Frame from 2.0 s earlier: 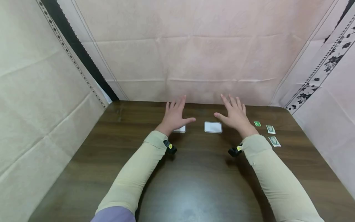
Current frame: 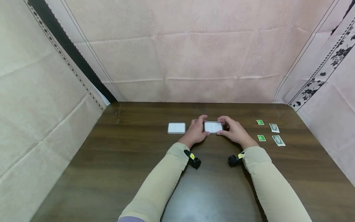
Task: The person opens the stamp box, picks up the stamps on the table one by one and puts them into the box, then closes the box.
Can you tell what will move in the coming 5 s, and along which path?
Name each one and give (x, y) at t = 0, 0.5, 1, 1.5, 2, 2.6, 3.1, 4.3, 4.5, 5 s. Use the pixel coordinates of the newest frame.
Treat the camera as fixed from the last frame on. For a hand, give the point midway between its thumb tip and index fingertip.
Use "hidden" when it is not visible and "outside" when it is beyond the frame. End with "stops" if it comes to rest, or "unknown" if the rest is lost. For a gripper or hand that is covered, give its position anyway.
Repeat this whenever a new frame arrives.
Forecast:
clear plastic box lid: (213, 126) (213, 125) (215, 121) (217, 115) (216, 113) (215, 112) (212, 113) stops
left hand: (207, 124) (207, 123) (206, 123) (206, 123) (206, 123) (207, 123) (207, 123) (207, 123) (206, 121) (193, 122)
right hand: (216, 126) (217, 125) (218, 124) (219, 118) (219, 116) (219, 115) (216, 114) (219, 108) (220, 110) (213, 113)

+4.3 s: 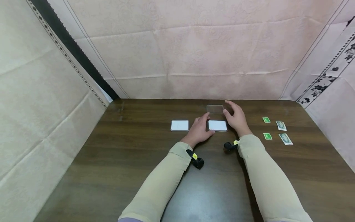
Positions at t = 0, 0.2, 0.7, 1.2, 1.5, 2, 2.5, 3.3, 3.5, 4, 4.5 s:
clear plastic box lid: (180, 125) (180, 125) (180, 125) (180, 125) (180, 125) (180, 125) (179, 125) (180, 119) (181, 116) (182, 112) (181, 112)
left hand: (211, 121) (210, 118) (197, 119) (176, 121) (174, 122) stops
right hand: (224, 105) (225, 107) (217, 111) (201, 117) (187, 121) (181, 124) (181, 124) (182, 120) (184, 118) (184, 113) (183, 113)

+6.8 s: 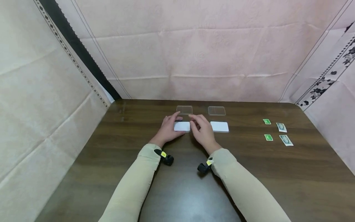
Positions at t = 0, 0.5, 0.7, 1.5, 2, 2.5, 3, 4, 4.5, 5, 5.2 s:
large white and grey-green stamp: (281, 128) (281, 128) (281, 128) (281, 128) (281, 128) (282, 126) (281, 126) (284, 125) (283, 122) (283, 117) (282, 115)
left hand: (181, 121) (192, 124) (200, 124) (214, 125) stops
right hand: (189, 119) (220, 125) (236, 125) (285, 125) (285, 126) (281, 128) (281, 127) (282, 121) (285, 117) (284, 115) (284, 114)

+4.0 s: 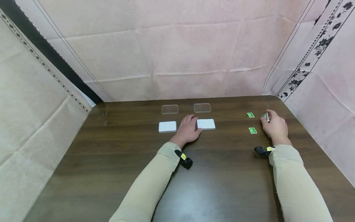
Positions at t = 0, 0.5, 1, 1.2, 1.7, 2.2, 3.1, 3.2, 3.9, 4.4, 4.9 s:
large white and grey-green stamp: (266, 117) (265, 114) (264, 110) (263, 108) (260, 107) (251, 110) (231, 111) (229, 111) (213, 120) (211, 123) (211, 123)
right hand: (264, 113) (266, 110) (265, 107) (265, 107) (263, 105) (253, 108) (233, 109) (230, 110) (214, 118) (209, 122) (208, 123)

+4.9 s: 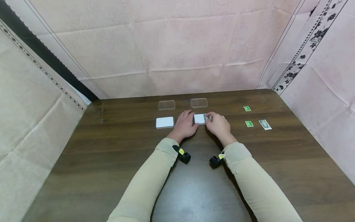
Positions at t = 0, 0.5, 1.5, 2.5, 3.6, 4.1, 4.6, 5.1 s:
right hand: (206, 118) (206, 117) (208, 113) (247, 104) (247, 107) stops

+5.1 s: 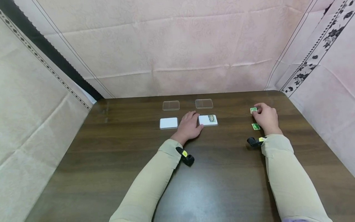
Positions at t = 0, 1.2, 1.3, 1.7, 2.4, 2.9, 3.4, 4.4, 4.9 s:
small green stamp: (254, 110) (240, 108) (236, 108) (225, 111) (208, 116) (203, 119) stops
right hand: (253, 109) (242, 106) (239, 106) (226, 109) (209, 114) (204, 116) stops

